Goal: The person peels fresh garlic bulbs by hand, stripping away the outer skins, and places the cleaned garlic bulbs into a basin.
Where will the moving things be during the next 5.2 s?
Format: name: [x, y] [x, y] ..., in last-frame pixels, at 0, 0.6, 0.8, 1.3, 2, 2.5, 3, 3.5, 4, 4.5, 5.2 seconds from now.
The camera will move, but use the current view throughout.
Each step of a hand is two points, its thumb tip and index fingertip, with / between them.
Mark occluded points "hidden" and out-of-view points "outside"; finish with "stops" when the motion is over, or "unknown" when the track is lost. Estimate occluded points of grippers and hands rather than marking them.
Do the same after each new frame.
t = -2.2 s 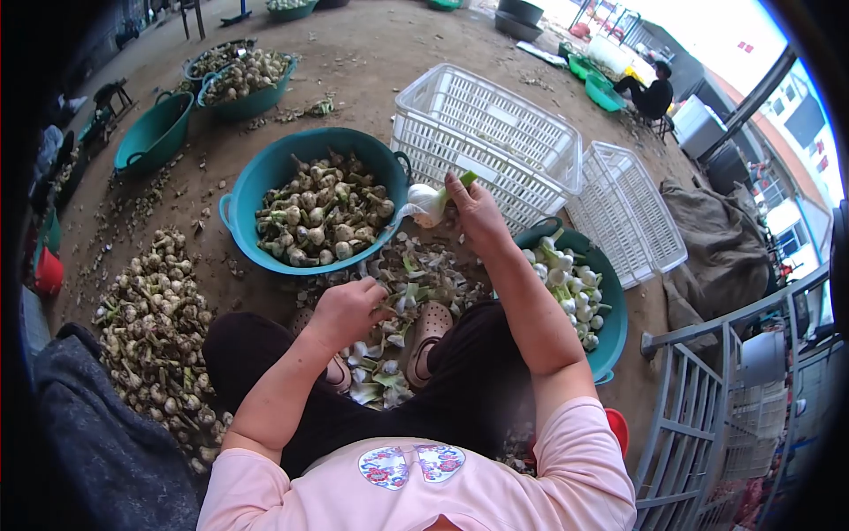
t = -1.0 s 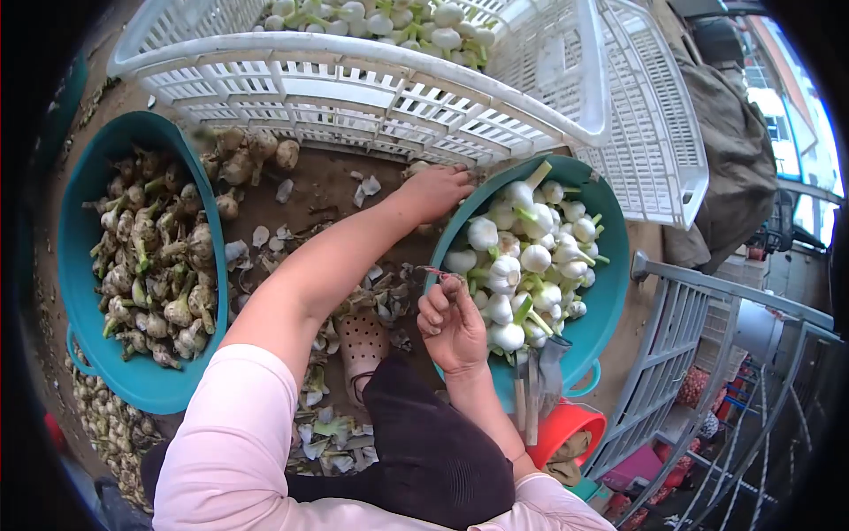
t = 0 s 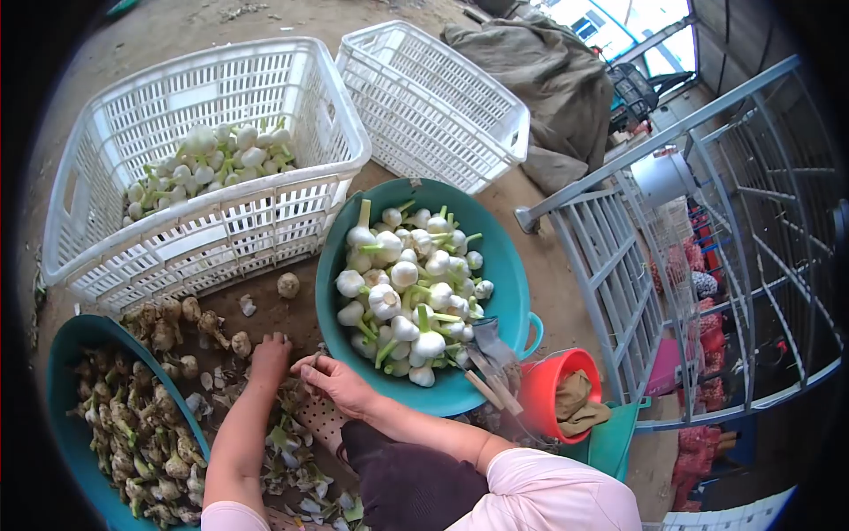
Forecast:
garlic bulb: [268, 332] [280, 394] [291, 384] [280, 390] [256, 395] [280, 367] [270, 381] [297, 375] [281, 382] [291, 364] hidden
small red peeling knife: hidden [293, 357] hidden hidden hidden [311, 328] [291, 353] hidden hidden hidden hidden
left hand: [285, 363]/[282, 347] [285, 396]/[273, 378] [282, 395]/[277, 375] [269, 402]/[252, 374] [230, 379]/[242, 376] [299, 444]/[287, 435] [269, 397]/[261, 389] [293, 410]/[285, 399] [286, 416]/[248, 362] [258, 388]/[274, 389] [256, 352]/[241, 338]
right hand: [303, 367]/[294, 370] [276, 371]/[272, 372] [305, 345]/[296, 348] [296, 367]/[277, 382] [280, 419]/[264, 412] [294, 347]/[287, 339] [278, 384]/[270, 373] [299, 354]/[301, 348] [291, 347]/[283, 359] [299, 351]/[283, 361] [295, 350]/[287, 350]

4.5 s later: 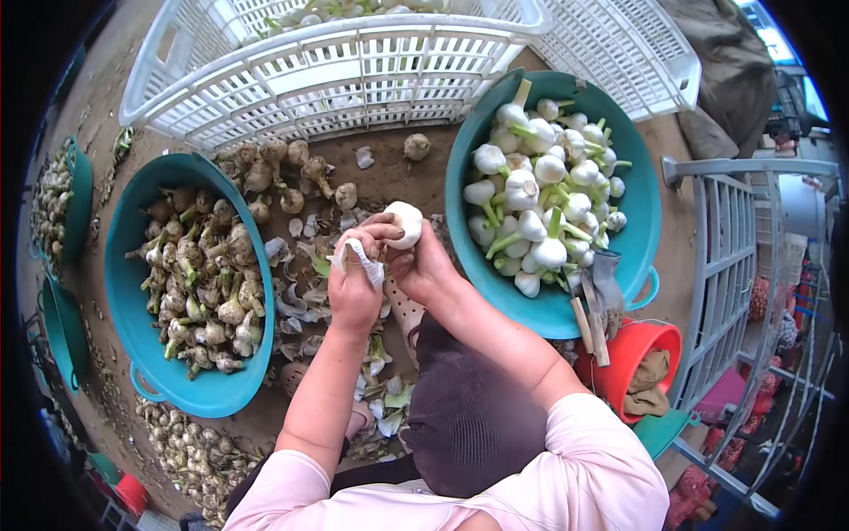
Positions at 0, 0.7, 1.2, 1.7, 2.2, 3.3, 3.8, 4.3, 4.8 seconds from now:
garlic bulb: [346, 195] [351, 197] [396, 240] [398, 233] [377, 238] [388, 239] [456, 45] hidden hidden
garlic bulb: [417, 146] [417, 146] [417, 146] [417, 146] [417, 146] [417, 146] [417, 146] [404, 189] [387, 244]
small red peeling knife: hidden hidden hidden hidden [417, 213] [430, 210] [478, 93] [451, 163] hidden
left hand: [354, 240]/[373, 247] [361, 206]/[348, 189] [411, 241]/[400, 226] [393, 236]/[374, 206] [352, 218]/[360, 221] [378, 253]/[371, 246] [389, 214]/[387, 191] [392, 171]/[399, 170] [350, 227]/[366, 221]
right hand: [414, 214]/[391, 220] [411, 210]/[400, 208] [415, 217]/[405, 216] [422, 210]/[391, 211] [383, 266]/[377, 226] [397, 227]/[403, 220] [530, 91]/[460, 76] [427, 169]/[420, 162] [415, 194]/[400, 196]

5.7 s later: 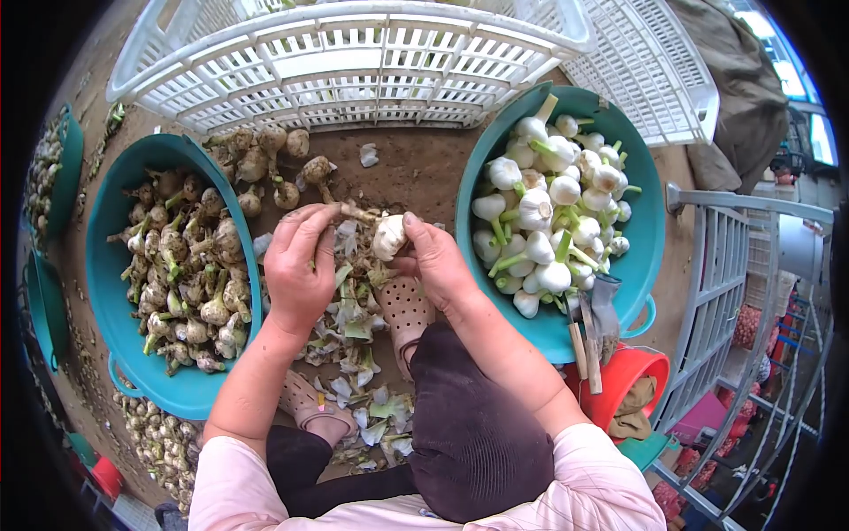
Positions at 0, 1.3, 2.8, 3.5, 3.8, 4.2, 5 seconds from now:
garlic bulb: [389, 236] [406, 237] [405, 247] [405, 255] [393, 233] [317, 237] [434, 250]
left hand: [333, 229]/[333, 211] [366, 250]/[368, 234] [377, 265]/[378, 264] [385, 256]/[390, 246] [357, 238]/[377, 232] [313, 233]/[323, 233] [289, 238]/[284, 230]
right hand: [408, 217]/[387, 227] [435, 212]/[392, 225] [429, 217]/[393, 236] [426, 229]/[395, 240] [430, 215]/[384, 221] [397, 245]/[391, 228] [457, 222]/[419, 222]

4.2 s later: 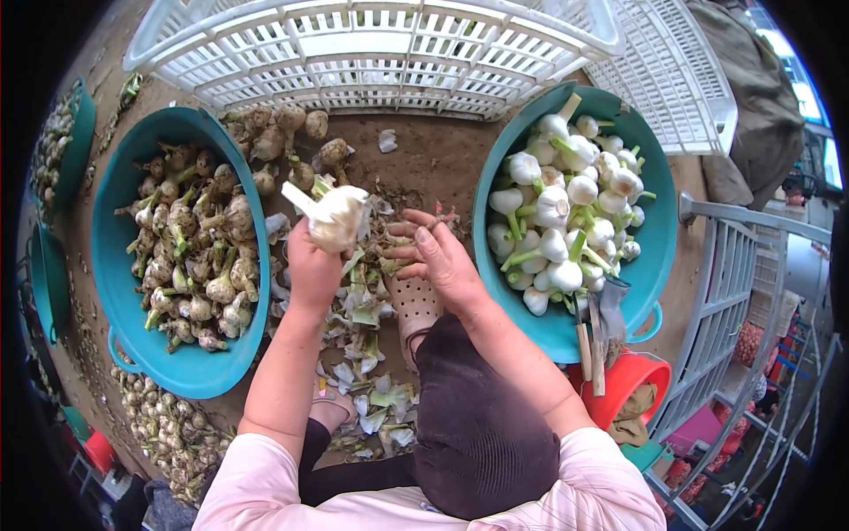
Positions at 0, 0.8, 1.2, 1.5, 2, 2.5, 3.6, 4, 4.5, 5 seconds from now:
garlic bulb: [337, 216] [453, 238] [427, 241] [424, 264] [460, 228] hidden hidden hidden hidden hidden
garlic bulb: [334, 153] [334, 153] [334, 153] [334, 153] [334, 153] hidden [388, 219] [389, 255] [337, 240] [357, 257]
small red peeling knife: [443, 219] [455, 211] [463, 207] [455, 217] hidden hidden hidden hidden hidden [394, 203]
left hand: [331, 213]/[341, 214] [305, 217]/[300, 208] [419, 261]/[403, 260] [385, 236]/[374, 239] [319, 250]/[313, 243] [353, 162]/[359, 144] [394, 234]/[382, 189] [361, 244]/[362, 221] [331, 219]/[342, 228] [338, 225]/[360, 226]
right hand: [415, 232]/[409, 214] [478, 212]/[438, 210] [429, 243]/[432, 207] [434, 247]/[414, 226] [488, 206]/[450, 209] [435, 151]/[415, 149] [432, 195]/[395, 200] [382, 225]/[379, 239] [363, 258]/[355, 223] [379, 238]/[373, 213]

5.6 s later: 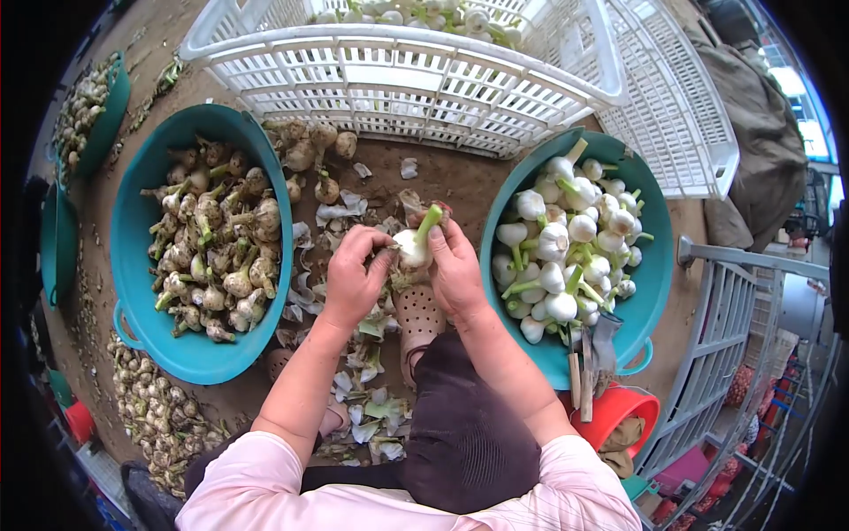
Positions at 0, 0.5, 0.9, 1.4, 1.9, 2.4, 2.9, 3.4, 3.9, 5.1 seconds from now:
garlic bulb: [411, 247] [444, 237] [414, 252] [432, 245] [420, 246] [425, 258] [616, 169] hidden hidden hidden
garlic bulb: [326, 190] [326, 190] [326, 190] [326, 190] [326, 190] [326, 190] [327, 185] [418, 255] [421, 253] [422, 246]
small red peeling knife: [443, 211] [453, 214] [461, 216] [454, 221] [448, 225] [460, 237] [475, 212] [447, 229] hidden hidden
left hand: [390, 253]/[387, 243] [303, 243]/[307, 233] [396, 267]/[397, 253] [397, 273]/[391, 265] [376, 220]/[396, 228] [401, 249]/[397, 263] [338, 188]/[321, 180] [409, 232]/[423, 238] [398, 240]/[411, 228] [411, 238]/[417, 241]
right hand: [435, 228]/[420, 213] [473, 216]/[461, 218] [428, 233]/[436, 231] [452, 223]/[456, 234] [442, 234]/[438, 248] [447, 256]/[446, 257] [496, 223]/[480, 213] [425, 236]/[422, 231] [466, 227]/[441, 225] [447, 235]/[436, 240]

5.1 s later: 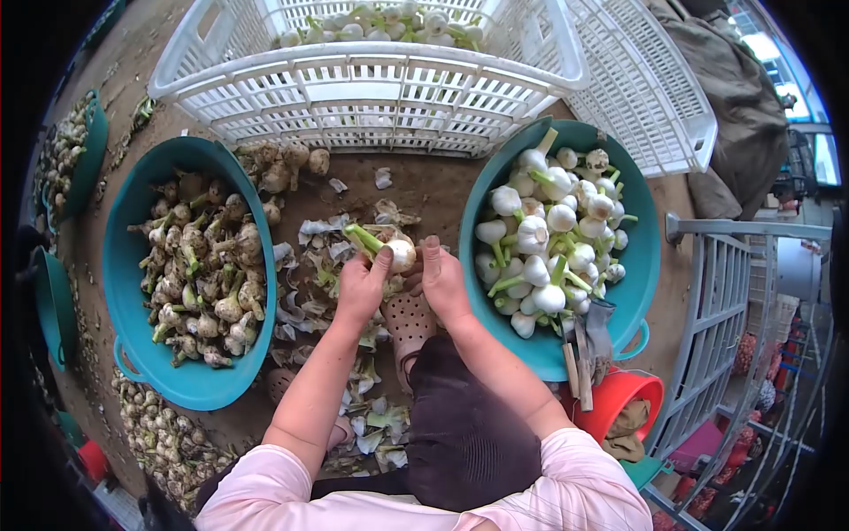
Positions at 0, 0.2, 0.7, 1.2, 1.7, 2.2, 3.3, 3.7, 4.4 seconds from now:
garlic bulb: [318, 161] [318, 161] [318, 161] [318, 161] [318, 161] [318, 161] [318, 161] [324, 153] [402, 270]
small red peeling knife: hidden [426, 231] [431, 225] [441, 226] [422, 243] [412, 252] [462, 225] [441, 213] [440, 231]
left hand: [386, 248]/[394, 249] [378, 248]/[389, 255] [369, 251]/[381, 255] [360, 258]/[350, 236] [381, 264]/[378, 258] [370, 259]/[364, 256] [343, 236]/[340, 220] [329, 173]/[331, 156] [418, 279]/[389, 247]
right hand: [421, 240]/[413, 246] [398, 261]/[416, 234] [403, 257]/[413, 243] [416, 253]/[420, 239] [413, 271]/[403, 257] [407, 276]/[399, 267] [450, 272]/[463, 251] [457, 234]/[439, 220] [433, 241]/[419, 236]

